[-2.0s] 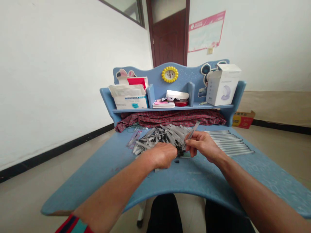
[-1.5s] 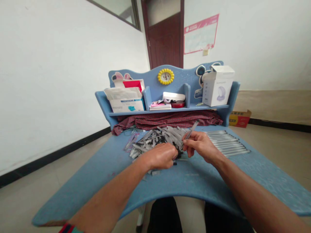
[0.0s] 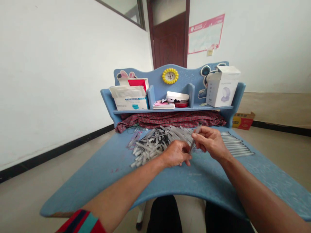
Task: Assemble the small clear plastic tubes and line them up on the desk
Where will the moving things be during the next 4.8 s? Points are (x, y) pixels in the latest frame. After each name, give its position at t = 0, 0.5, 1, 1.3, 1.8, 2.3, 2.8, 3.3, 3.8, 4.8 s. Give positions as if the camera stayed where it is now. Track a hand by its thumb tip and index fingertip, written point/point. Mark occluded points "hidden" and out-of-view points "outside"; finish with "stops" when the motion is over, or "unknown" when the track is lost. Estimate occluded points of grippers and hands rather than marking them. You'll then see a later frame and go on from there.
clear plastic pen tube: (194, 139) (192, 146) (191, 146) (193, 145) (191, 132) hidden hidden hidden hidden (237, 157)
left hand: (193, 158)/(191, 156) (191, 166)/(193, 163) (192, 165)/(193, 164) (191, 164)/(192, 162) (187, 149)/(186, 150) (185, 144)/(184, 147) (184, 148)/(184, 150) (178, 140)/(178, 142) (173, 138)/(174, 140) (171, 141)/(176, 137)
right hand: (191, 136)/(193, 139) (189, 148)/(192, 150) (188, 149)/(191, 150) (188, 143)/(191, 146) (191, 136)/(188, 132) (211, 137)/(208, 137) (231, 144)/(227, 143) (232, 145)/(228, 144) (211, 149)/(210, 148) (180, 143)/(181, 148)

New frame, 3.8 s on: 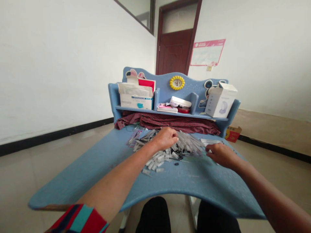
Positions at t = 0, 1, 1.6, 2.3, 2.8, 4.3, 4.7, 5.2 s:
clear plastic pen tube: hidden hidden hidden (171, 130) (166, 130) (179, 136) (183, 137) (184, 140)
thin pen refill: hidden hidden (182, 138) (183, 136) (194, 132) hidden hidden hidden
left hand: (177, 140)/(177, 141) (174, 142)/(178, 139) (176, 137)/(178, 137) (170, 133)/(170, 134) (164, 132)/(164, 133) (180, 141)/(180, 144) (179, 143)/(179, 147) (180, 144)/(178, 148)
right hand: (209, 154)/(207, 153) (182, 145)/(182, 150) (183, 143)/(184, 147) (189, 140)/(189, 145) (199, 133)/(200, 139) (182, 160)/(181, 163) (191, 140)/(193, 138) (189, 143)/(191, 141)

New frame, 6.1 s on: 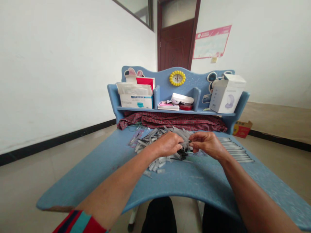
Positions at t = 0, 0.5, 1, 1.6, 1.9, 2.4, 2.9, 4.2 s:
clear plastic pen tube: (185, 143) (185, 144) (184, 143) (185, 143) (185, 142) (186, 140) (188, 137) (195, 137)
left hand: (180, 147)/(177, 151) (179, 148)/(178, 151) (179, 147)/(178, 151) (179, 147)/(178, 150) (179, 147)/(179, 150) (180, 145)/(181, 146) (183, 145)/(182, 144) (177, 152)/(178, 154)
right hand: (190, 146)/(190, 142) (188, 144)/(192, 150) (188, 141)/(192, 149) (188, 140)/(193, 150) (188, 141)/(193, 150) (187, 140)/(194, 151) (189, 135)/(192, 145) (202, 128)/(205, 133)

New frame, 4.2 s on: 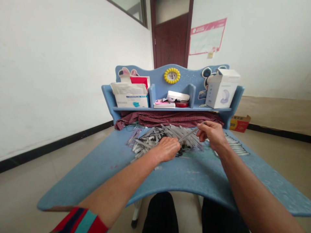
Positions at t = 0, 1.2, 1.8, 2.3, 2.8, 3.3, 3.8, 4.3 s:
clear plastic pen tube: (190, 133) (192, 135) (191, 142) (189, 144) (192, 136) (191, 131) hidden hidden
left hand: (173, 149)/(174, 152) (184, 149)/(185, 146) (187, 162)/(187, 161) (187, 161)/(188, 161) (187, 154)/(185, 154) (184, 142)/(183, 145) (184, 140)/(183, 143) (176, 133)/(176, 135)
right hand: (197, 124)/(200, 130) (197, 123)/(199, 130) (189, 139)/(192, 144) (188, 142)/(189, 145) (191, 131)/(191, 132) (192, 136)/(187, 134) (230, 143)/(227, 143) (231, 147)/(228, 147)

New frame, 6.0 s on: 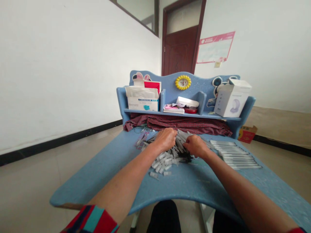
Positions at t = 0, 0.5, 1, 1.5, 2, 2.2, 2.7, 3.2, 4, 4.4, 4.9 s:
clear plastic pen tube: hidden hidden hidden (185, 134) (181, 129) (180, 129) (175, 131) (175, 132) (186, 136) (185, 132) (187, 135)
thin pen refill: hidden hidden hidden hidden hidden (183, 144) (207, 128) (204, 128) (193, 135) hidden hidden
left hand: (175, 139)/(176, 139) (176, 139)/(177, 140) (177, 140)/(177, 141) (183, 137)/(188, 135) (178, 132)/(178, 132) (176, 132)/(177, 132) (174, 133)/(174, 134) (174, 135)/(174, 135) (184, 140)/(186, 141) (185, 136)/(187, 136) (187, 139)/(188, 139)
right hand: (186, 144)/(187, 148) (184, 146)/(186, 148) (189, 144)/(190, 146) (192, 138)/(192, 141) (180, 152)/(180, 154) (185, 147)/(185, 152) (212, 127)/(211, 132) (212, 127)/(211, 132) (194, 136)/(197, 145) (191, 157)/(189, 160) (191, 160)/(188, 164)

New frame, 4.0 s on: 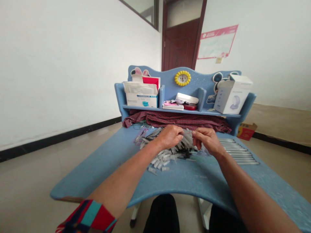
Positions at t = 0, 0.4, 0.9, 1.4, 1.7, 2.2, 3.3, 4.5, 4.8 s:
clear plastic pen tube: (185, 132) (183, 128) (186, 132) (185, 131) (187, 134) (187, 136) (186, 140) stops
left hand: (182, 136)/(184, 138) (183, 132)/(185, 133) (185, 136)/(186, 136) (184, 135)/(186, 135) (185, 137)/(186, 138) (183, 138)/(183, 141) (181, 143)/(179, 146) stops
right hand: (192, 133)/(195, 141) (189, 153)/(187, 156) (189, 156)/(186, 160) (192, 143)/(192, 140) (194, 139)/(194, 135) (193, 137)/(194, 135) (191, 143)/(190, 142) (191, 137)/(192, 145) (190, 137)/(194, 147)

